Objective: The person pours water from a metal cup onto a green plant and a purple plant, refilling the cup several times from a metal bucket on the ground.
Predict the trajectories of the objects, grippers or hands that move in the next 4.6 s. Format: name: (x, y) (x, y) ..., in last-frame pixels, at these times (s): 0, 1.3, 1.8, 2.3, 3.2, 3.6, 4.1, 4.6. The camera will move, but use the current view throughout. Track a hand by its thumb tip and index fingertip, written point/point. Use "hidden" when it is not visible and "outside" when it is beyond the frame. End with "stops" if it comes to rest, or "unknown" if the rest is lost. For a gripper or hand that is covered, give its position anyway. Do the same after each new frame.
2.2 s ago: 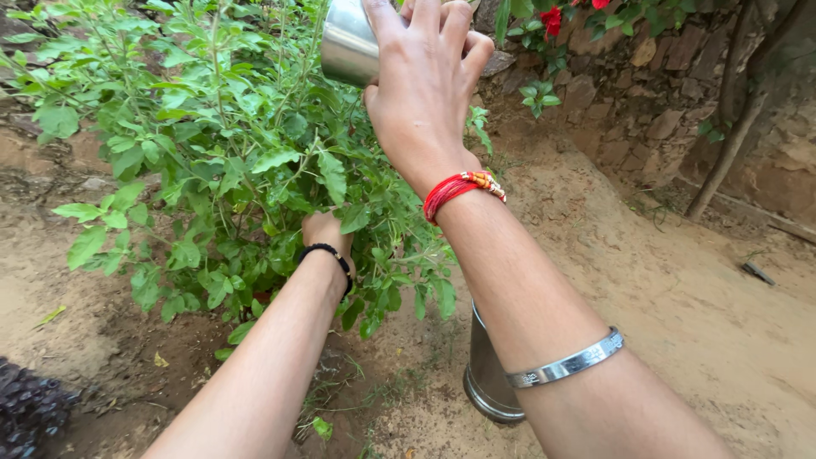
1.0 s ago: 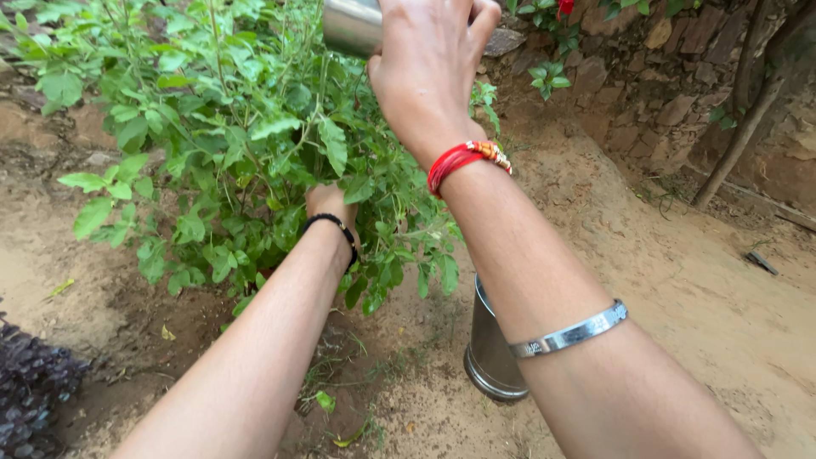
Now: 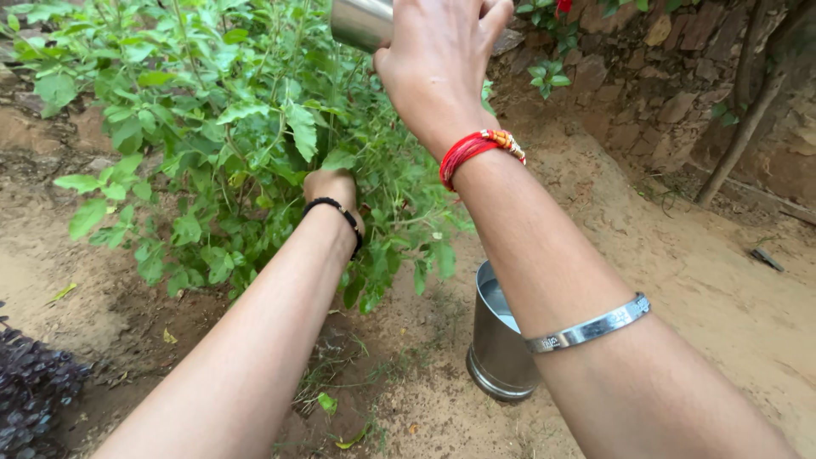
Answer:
steel cup: (370, 20) (378, 46) (378, 35) (378, 35) (377, 40) stops
left hand: (338, 165)/(343, 179) (357, 171)/(352, 178) (334, 167)/(336, 177) (337, 171)/(332, 184) (347, 173)/(346, 185) (348, 172)/(347, 185) (351, 167)/(352, 179) (344, 167)/(350, 175)
right hand: (399, 53)/(406, 8) (392, 92)/outside (386, 87)/outside (377, 92)/outside (397, 82)/outside (404, 73)/outside stops

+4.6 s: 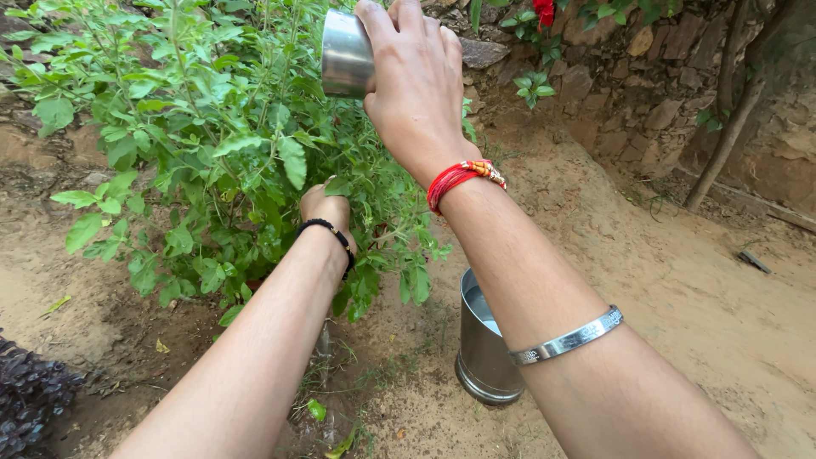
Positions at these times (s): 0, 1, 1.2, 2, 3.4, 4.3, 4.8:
steel cup: (358, 56) (358, 54) (357, 55) (359, 56) (370, 60) (546, 178) (512, 265)
left hand: (336, 176)/(341, 185) (335, 175)/(340, 183) (337, 176)/(340, 183) (338, 176)/(342, 184) (342, 150)/(299, 162) (536, 176)/(544, 156) (497, 274)/(500, 271)
right hand: (389, 83)/(365, 13) (387, 79)/(363, 10) (386, 81)/(361, 10) (389, 80)/(364, 6) (390, 96)/(384, 17) (548, 154)/(563, 149) (507, 282)/(519, 280)

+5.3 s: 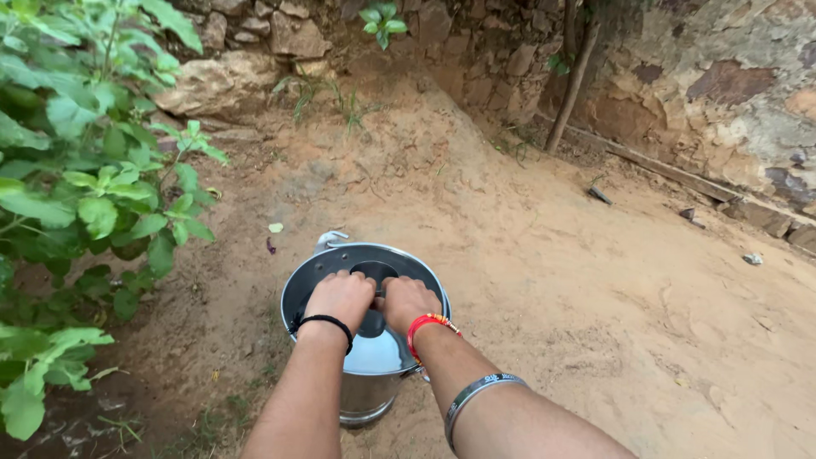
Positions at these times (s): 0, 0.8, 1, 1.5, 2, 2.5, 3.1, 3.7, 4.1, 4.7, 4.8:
steel cup: (374, 291) (370, 308) (368, 307) (371, 306) (371, 307) (374, 314) (374, 325) (382, 314) (362, 248) (262, 193) (245, 177)
left hand: (362, 298)/(363, 294) (356, 320)/(357, 319) (353, 321)/(355, 319) (357, 322)/(357, 321) (357, 324)/(359, 323) (356, 326)/(359, 323) (357, 325)/(358, 326) (367, 317)/(367, 322) (351, 259)/(349, 264) (239, 199)/(236, 196) (215, 175)/(215, 171)
right hand: (371, 305)/(384, 295) (370, 331)/(378, 319) (369, 331)/(376, 322) (369, 332)/(377, 324) (370, 336)/(382, 329) (374, 339)/(387, 333) (378, 338)/(387, 332) (381, 324)/(393, 317) (361, 270)/(378, 265) (252, 226)/(310, 125) (217, 209)/(288, 108)

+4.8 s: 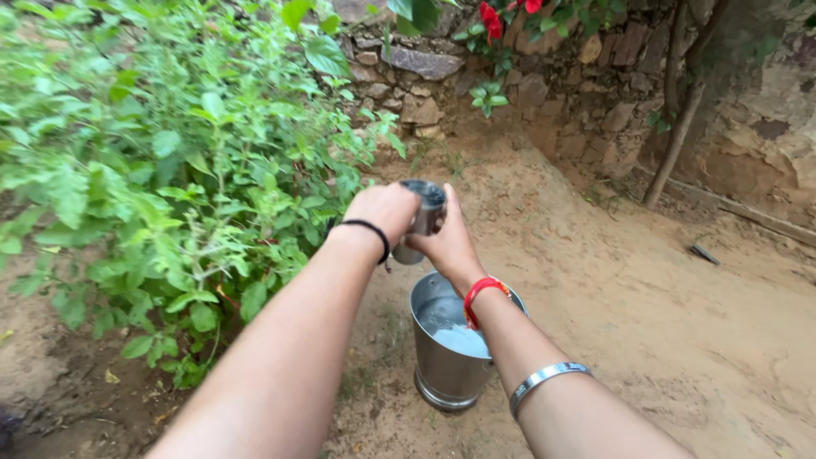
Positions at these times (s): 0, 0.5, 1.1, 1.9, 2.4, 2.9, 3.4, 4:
steel cup: (420, 219) (390, 143) (345, 106) (306, 95) (303, 95) (309, 92) (309, 87) (308, 82)
left hand: (406, 217)/(405, 215) (357, 144)/(343, 88) (252, 171)/(225, 195) (303, 184)/(305, 184) (292, 191)/(294, 188) (297, 196)/(296, 190) (301, 199)/(287, 188) (300, 197)/(296, 188)
right hand: (403, 236)/(447, 181) (366, 149)/(405, 110) (316, 108)/(351, 69) (275, 108)/(307, 65) (277, 123)/(316, 56) (277, 107)/(311, 57) (284, 112)/(321, 49) (286, 116)/(322, 48)

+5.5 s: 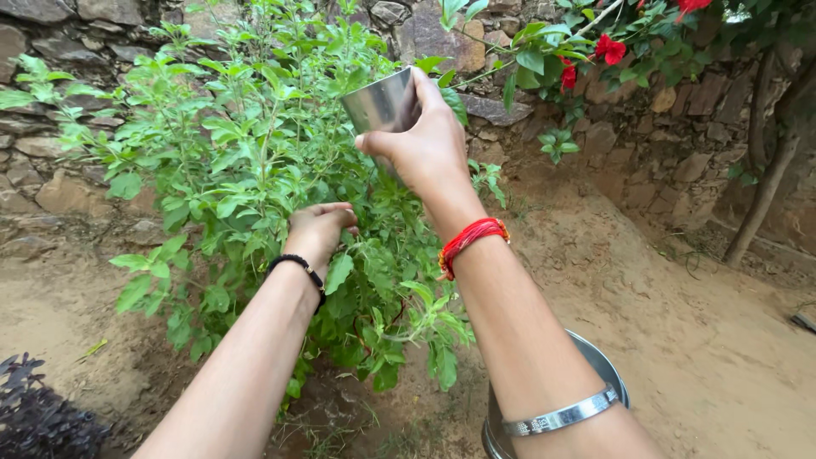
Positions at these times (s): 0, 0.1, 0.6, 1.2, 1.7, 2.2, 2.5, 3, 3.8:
left hand: (352, 216)/(352, 207) (352, 217)/(353, 209) (354, 220)/(355, 213) (354, 219)/(357, 211) (357, 220)/(361, 213) (363, 219)/(366, 213) (363, 221)/(366, 215) stops
right hand: (360, 144)/(419, 67) (363, 148)/(418, 70) (365, 155)/(409, 67) (370, 153)/(418, 60) (371, 153)/(418, 65) (370, 156)/(415, 67) stops

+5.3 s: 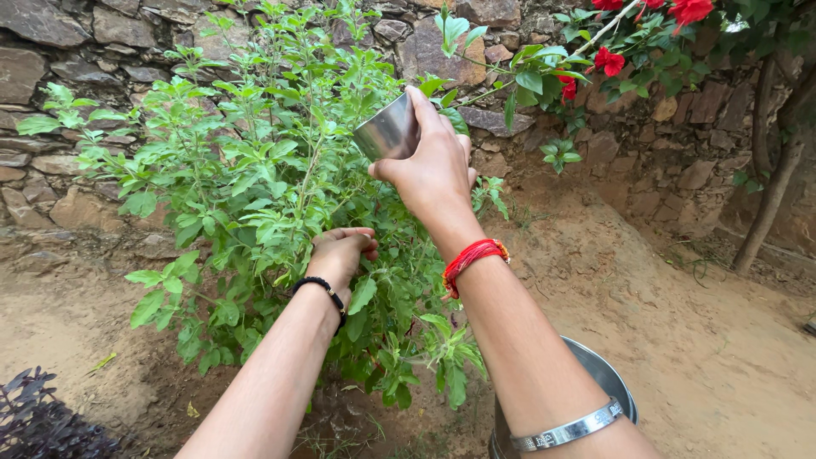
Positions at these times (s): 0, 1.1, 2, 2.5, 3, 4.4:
steel cup: (396, 135) (394, 133) (390, 136) (391, 134) (377, 113) (373, 105)
left hand: (368, 240)/(371, 234) (371, 242)/(375, 236) (349, 202)/(339, 193) (144, 83)/(46, 82) (278, 126)/(284, 151) (329, 175)/(328, 187)
right hand: (373, 178)/(414, 86) (371, 179)/(411, 85) (365, 165)/(420, 87) (364, 161)/(421, 86) (349, 151)/(398, 76) (360, 156)/(395, 61)

